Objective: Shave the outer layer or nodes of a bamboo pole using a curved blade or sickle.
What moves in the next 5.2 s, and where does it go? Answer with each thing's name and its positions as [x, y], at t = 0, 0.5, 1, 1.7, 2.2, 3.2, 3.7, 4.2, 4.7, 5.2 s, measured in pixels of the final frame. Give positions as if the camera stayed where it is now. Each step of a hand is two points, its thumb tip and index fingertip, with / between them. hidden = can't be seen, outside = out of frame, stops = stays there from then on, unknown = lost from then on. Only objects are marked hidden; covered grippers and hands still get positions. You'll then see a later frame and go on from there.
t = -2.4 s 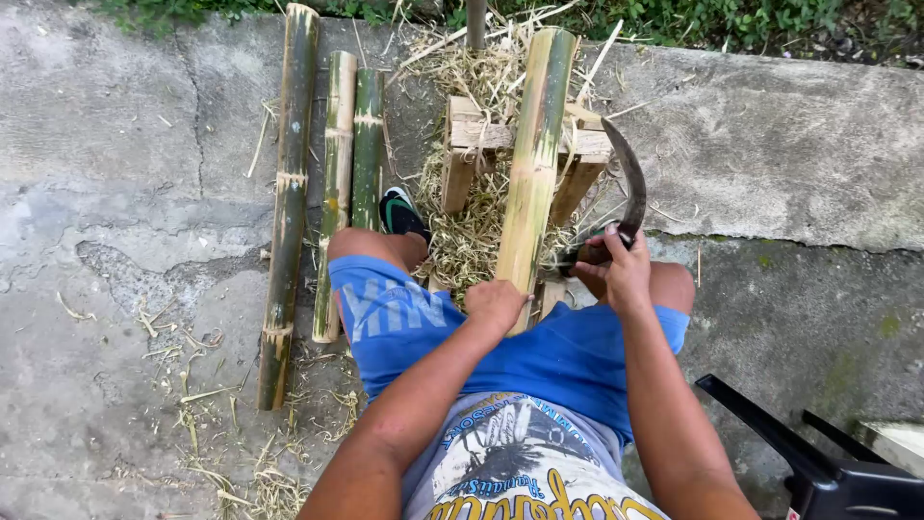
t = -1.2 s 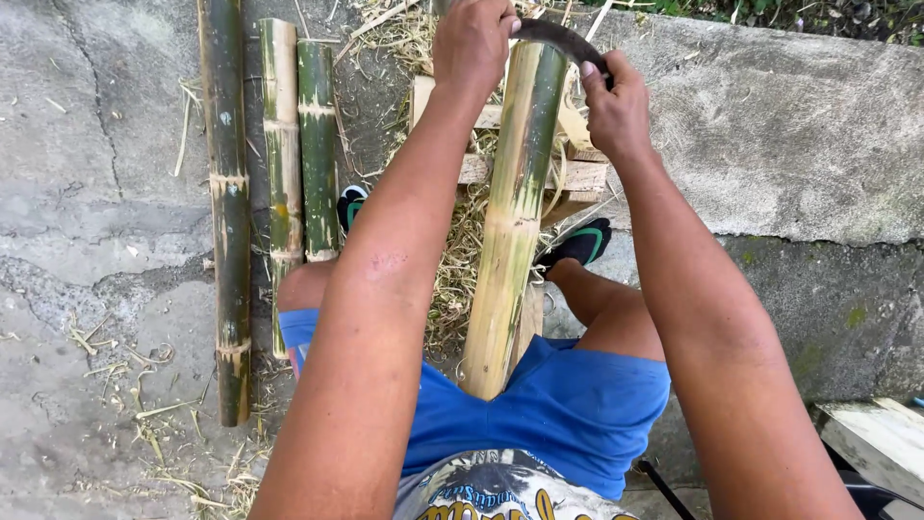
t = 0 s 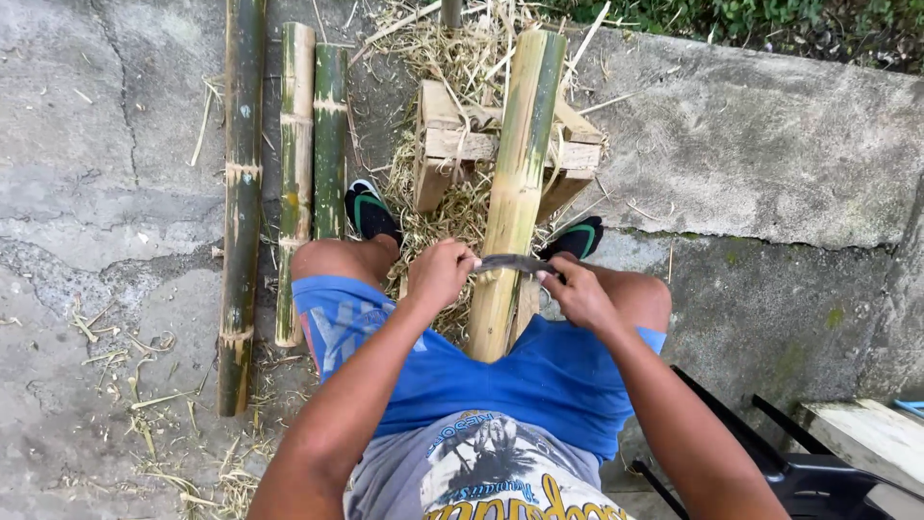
curved sickle: [520, 263] [551, 93] [548, 45] [519, 250] [542, 163] [549, 112] [518, 271] [526, 213] [513, 279] [503, 317]
left hand: [472, 251]/[469, 259] [511, 89]/[506, 89] [511, 38]/[497, 42] [472, 245]/[467, 251] [511, 151]/[500, 153] [519, 115]/[502, 112] [480, 276]/[470, 272] [492, 210]/[485, 207] [481, 279]/[471, 279] [470, 325]/[461, 326]
right hand: [541, 273]/[546, 273] [571, 115]/[577, 123] [566, 65]/[571, 81] [538, 264]/[546, 266] [560, 181]/[562, 190] [568, 128]/[575, 141] [539, 284]/[543, 282] [547, 225]/[552, 236] [536, 290]/[544, 296] [523, 323]/[524, 323]

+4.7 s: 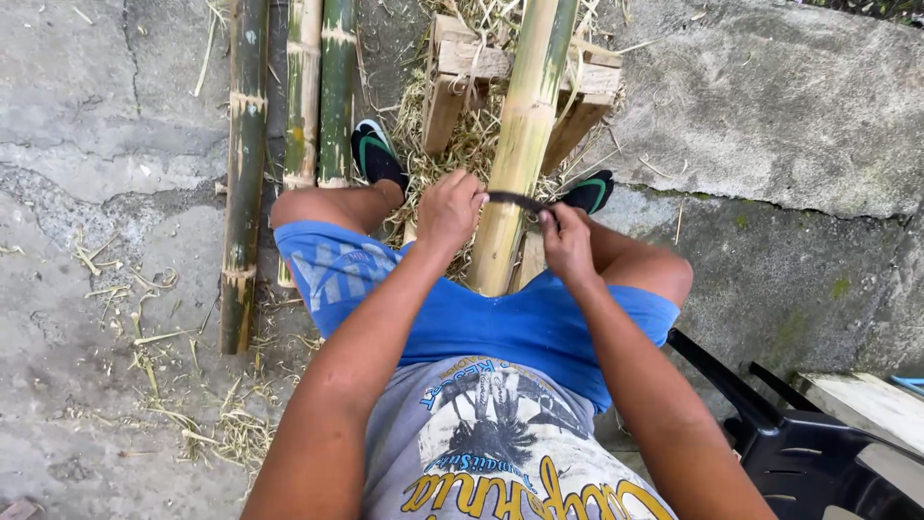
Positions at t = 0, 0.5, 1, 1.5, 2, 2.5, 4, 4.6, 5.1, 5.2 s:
curved sickle: [520, 201] [507, 245] [550, 122] [543, 148] [513, 288] [544, 154] [533, 165] [524, 251] [535, 174] [528, 187]
left hand: [486, 196]/[476, 196] [473, 247]/[464, 248] [523, 110]/[513, 114] [516, 135]/[505, 146] [483, 289]/[476, 291] [512, 140]/[511, 146] [502, 150]/[500, 157] [489, 245]/[487, 247] [506, 161]/[501, 163] [500, 176]/[491, 182]
right hand: [543, 216]/[550, 224] [528, 254]/[528, 256] [563, 141]/[564, 143] [556, 164]/[564, 173] [528, 291]/[535, 293] [553, 167]/[557, 170] [546, 180]/[552, 182] [535, 260]/[535, 258] [543, 187]/[549, 187] [541, 200]/[548, 205]

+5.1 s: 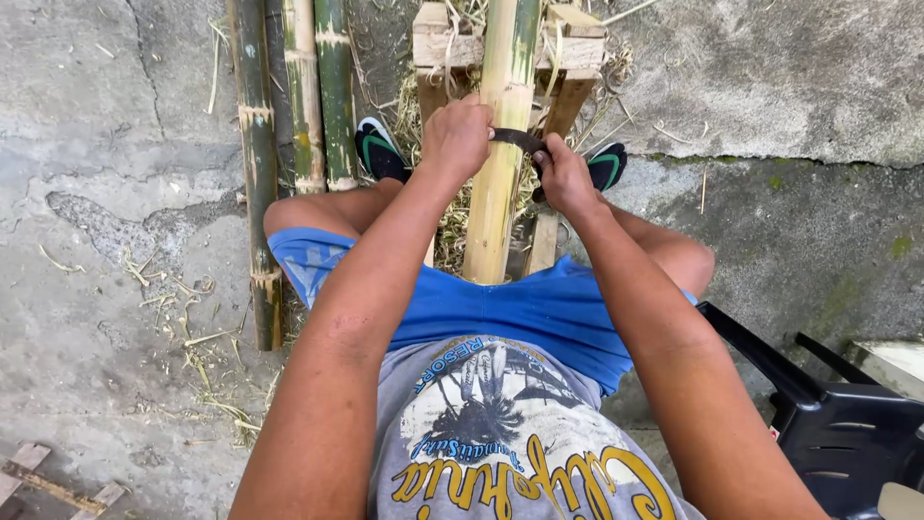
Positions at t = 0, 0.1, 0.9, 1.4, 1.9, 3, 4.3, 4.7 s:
curved sickle: [524, 140] [519, 155] [524, 194] [526, 174] [509, 269] [528, 175] [527, 182] [513, 258]
left hand: [489, 129]/[485, 133] [486, 146]/[478, 154] [498, 186]/[491, 188] [496, 165]/[490, 167] [482, 267]/[475, 269] [495, 161]/[489, 176] [497, 176]/[496, 176] [488, 264]/[486, 266]
right hand: [536, 153]/[543, 153] [536, 167]/[544, 171] [536, 204]/[540, 201] [536, 184]/[542, 186] [526, 269]/[531, 265] [538, 189]/[543, 191] [532, 191]/[539, 194] [532, 270]/[521, 261]

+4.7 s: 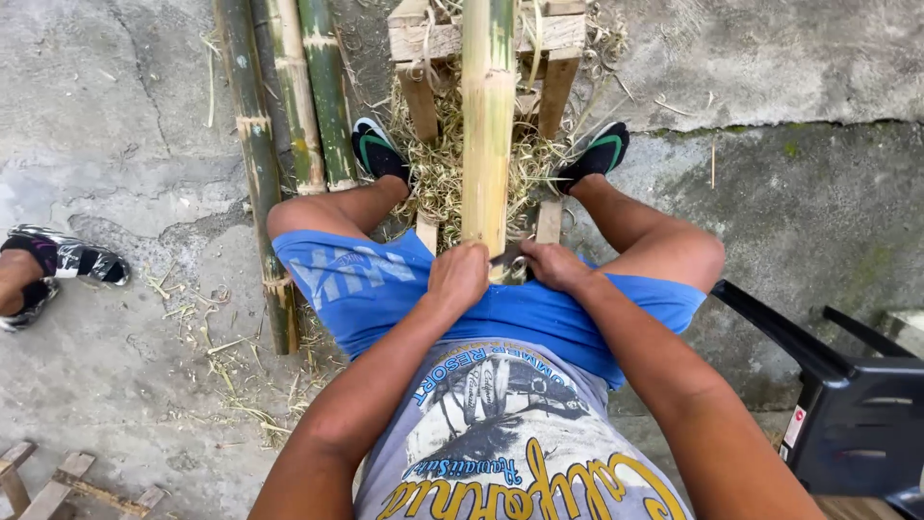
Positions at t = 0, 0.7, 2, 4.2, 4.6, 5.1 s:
curved sickle: [510, 254] [520, 94] [513, 66] hidden [505, 4] [510, 65]
left hand: [483, 262]/[481, 264] [484, 78]/[482, 83] [481, 59]/[471, 65] outside [459, 7]/[453, 19] [465, 71]/[459, 70]
right hand: [533, 264]/[521, 256] [529, 106]/[535, 103] [530, 81]/[540, 84] outside [535, 8]/[541, 26] [537, 70]/[545, 80]

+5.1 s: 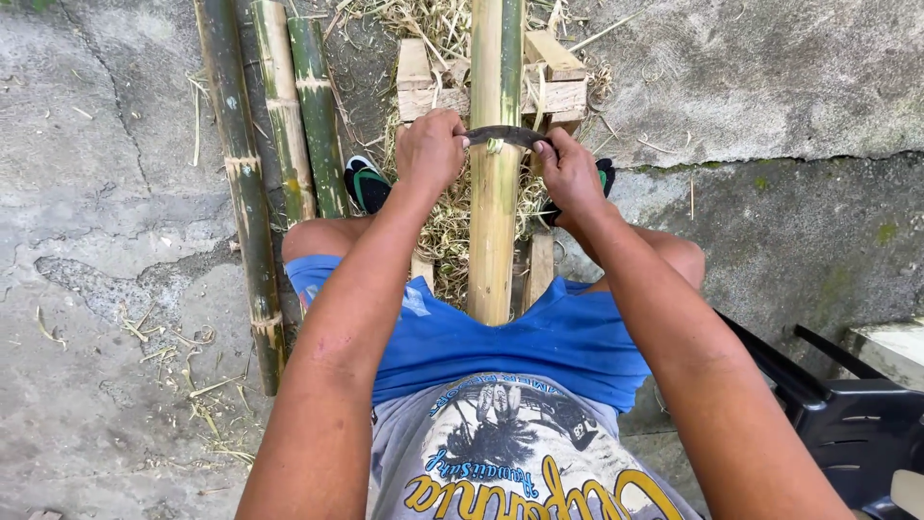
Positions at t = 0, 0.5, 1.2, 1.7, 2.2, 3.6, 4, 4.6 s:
curved sickle: [511, 134] [493, 220] [506, 67] [499, 31] outside hidden outside [496, 125]
left hand: [465, 138]/[459, 137] [439, 227]/[441, 236] [460, 78]/[455, 84] unknown
right hand: [539, 141]/[546, 149] [524, 233]/[530, 235] [536, 72]/[544, 81] outside [526, 0]/[533, 16] outside outside [527, 132]/[533, 139]

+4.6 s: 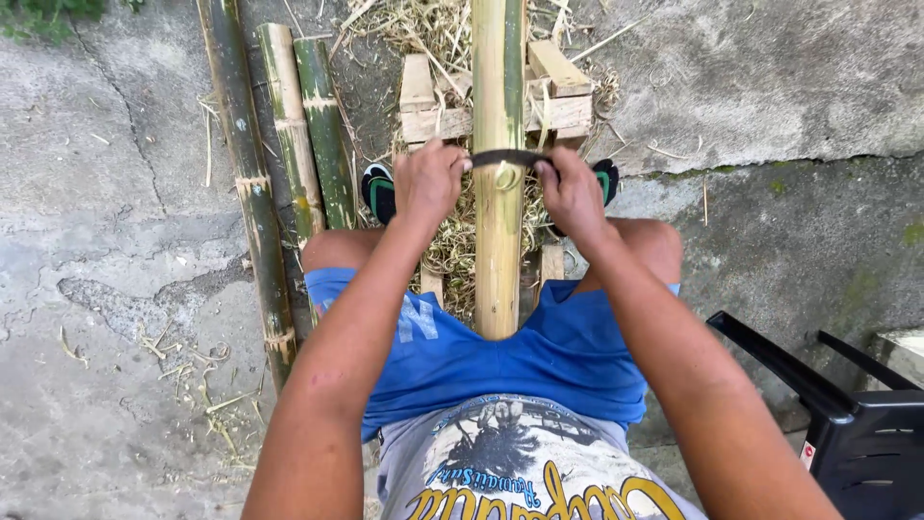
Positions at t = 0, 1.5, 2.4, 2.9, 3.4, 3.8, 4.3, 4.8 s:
curved sickle: [511, 156] [508, 18] [513, 271] [509, 24] outside [513, 73] [505, 253] [511, 23]
right hand: [543, 163]/[549, 168] [541, 19]/[548, 28] [539, 278]/[544, 279] [541, 31]/[548, 45] outside [545, 79]/[550, 94] [530, 249]/[538, 252] [544, 28]/[551, 40]

